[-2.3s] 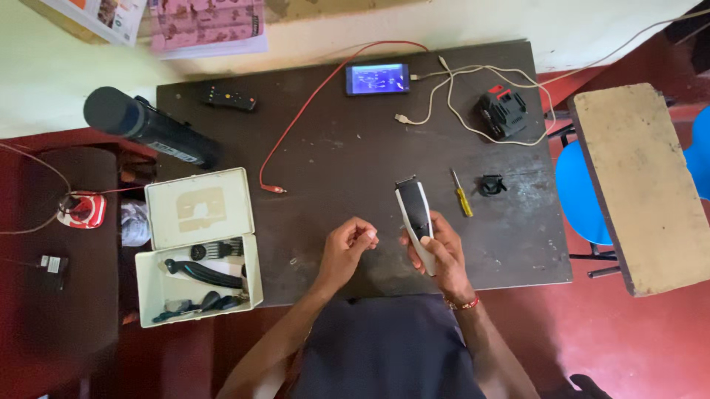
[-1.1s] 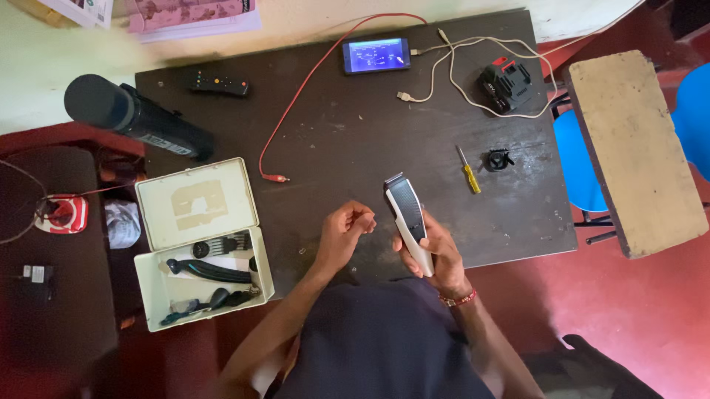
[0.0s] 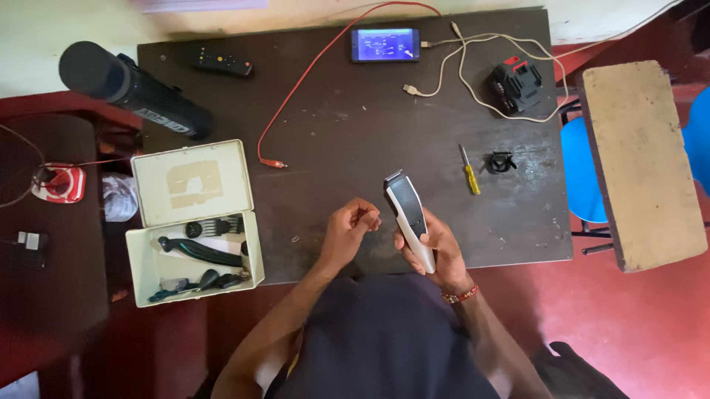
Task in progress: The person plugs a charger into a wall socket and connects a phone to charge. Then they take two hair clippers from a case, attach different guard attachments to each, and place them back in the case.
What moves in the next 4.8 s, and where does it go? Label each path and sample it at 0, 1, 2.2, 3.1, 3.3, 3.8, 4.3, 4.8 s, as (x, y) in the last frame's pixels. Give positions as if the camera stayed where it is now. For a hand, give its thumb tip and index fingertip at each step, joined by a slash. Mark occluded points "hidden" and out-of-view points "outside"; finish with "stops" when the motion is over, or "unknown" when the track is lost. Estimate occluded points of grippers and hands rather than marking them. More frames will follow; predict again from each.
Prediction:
white and black hair clipper: (409, 219) (431, 222) (356, 232) (370, 252) (385, 243) (395, 237) (385, 245) (379, 248)
black clipper blade head: (394, 176) (419, 179) (351, 190) (402, 239) (417, 232) (441, 240) hidden hidden
left hand: (374, 212)/(376, 216) (401, 204)/(408, 209) (339, 202)/(368, 207) (389, 224)/(391, 258) (400, 219)/(413, 242) (434, 256)/(433, 226) (430, 271)/(433, 232) (427, 275)/(428, 239)
right hand: (424, 232)/(398, 211) (440, 234)/(422, 215) (375, 231)/(374, 220) (407, 255)/(413, 217) (420, 248)/(421, 216) (443, 249)/(447, 232) (439, 250)/(424, 258) (432, 256)/(426, 275)

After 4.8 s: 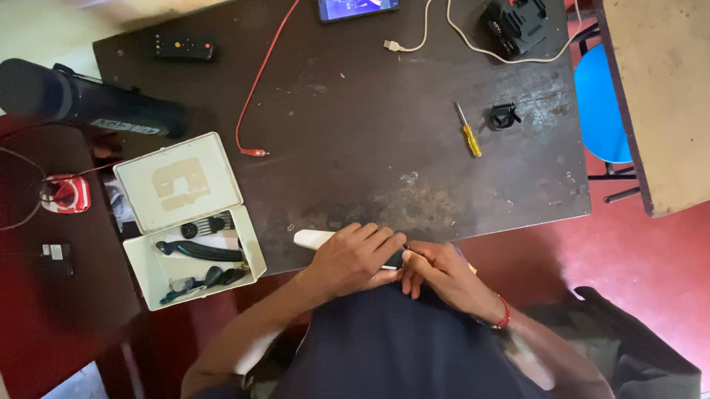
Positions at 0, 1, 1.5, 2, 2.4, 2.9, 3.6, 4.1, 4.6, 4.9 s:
white and black hair clipper: (349, 248) (349, 253) (358, 248) (355, 291) (345, 326) (343, 330) (345, 325) stops
black clipper blade head: hidden hidden (396, 242) (405, 266) (407, 305) (403, 319) (406, 316) (403, 313) (402, 318) (403, 308)
left hand: (402, 273)/(400, 236) (402, 276)/(402, 240) (402, 262)/(396, 227) (384, 262)/(411, 265) (391, 303)/(408, 303) (385, 310)/(409, 318) (389, 311)/(403, 324) (387, 309)/(401, 323) (386, 295)/(398, 322) (384, 287)/(393, 317)
right hand: (406, 253)/(402, 272) (410, 249)/(399, 269) (426, 240)/(404, 246) (415, 284)/(409, 248) (409, 335)/(417, 294) (404, 351)/(425, 311) (401, 353)/(428, 309) (397, 349)/(421, 301) (396, 351)/(426, 309) (395, 343)/(423, 297)

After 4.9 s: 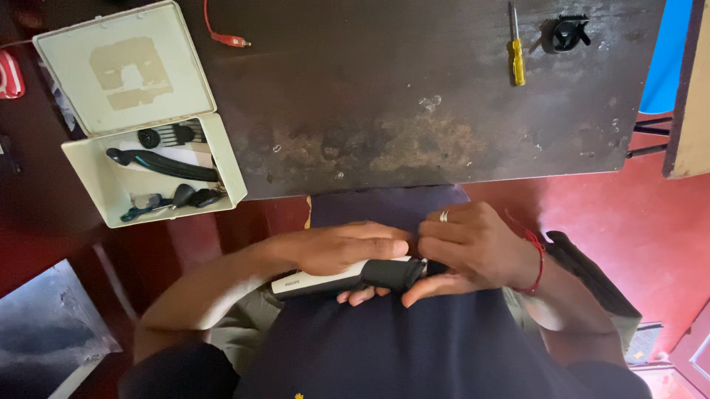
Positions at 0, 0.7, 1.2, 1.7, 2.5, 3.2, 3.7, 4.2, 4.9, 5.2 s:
white and black hair clipper: (348, 278) (350, 276) (384, 228) (401, 223) (448, 223) (452, 253) (441, 254) (444, 256) (448, 288) (448, 287)
black clipper blade head: (420, 270) (417, 266) (435, 230) (455, 235) (424, 209) (418, 232) (406, 232) (405, 239) (410, 281) (408, 279)
left hand: (403, 246)/(404, 277) (401, 250)/(417, 262) (424, 262)/(428, 207) (443, 252)/(448, 209) (424, 227)/(445, 190) (389, 251)/(425, 216) (383, 243)/(409, 215) (389, 249)/(417, 215) (405, 279)/(416, 260) (404, 270)/(412, 258)
right hand: (407, 307)/(446, 261) (414, 301)/(431, 248) (471, 239)/(461, 208) (449, 246)/(457, 209) (421, 241)/(435, 180) (432, 271)/(435, 225) (417, 272)/(425, 229) (421, 272)/(429, 231) (422, 299)/(428, 254) (420, 299)/(428, 254)

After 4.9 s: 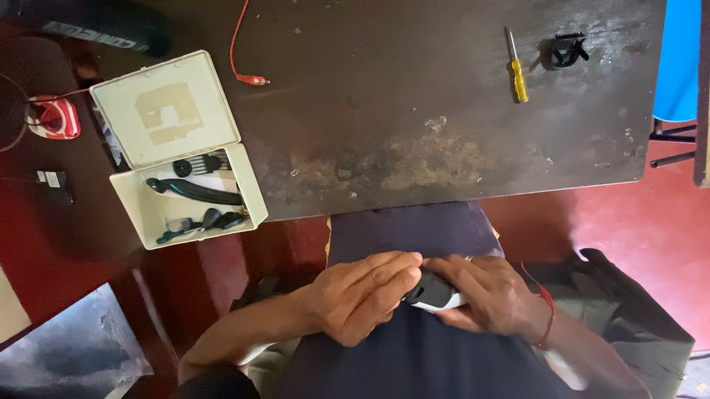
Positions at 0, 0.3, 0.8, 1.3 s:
black clipper blade head: (412, 288) (409, 287) (392, 297) (388, 230)
left hand: (401, 285)/(409, 266) (400, 276)/(406, 264) (383, 279)/(395, 272) (369, 215)/(399, 214)

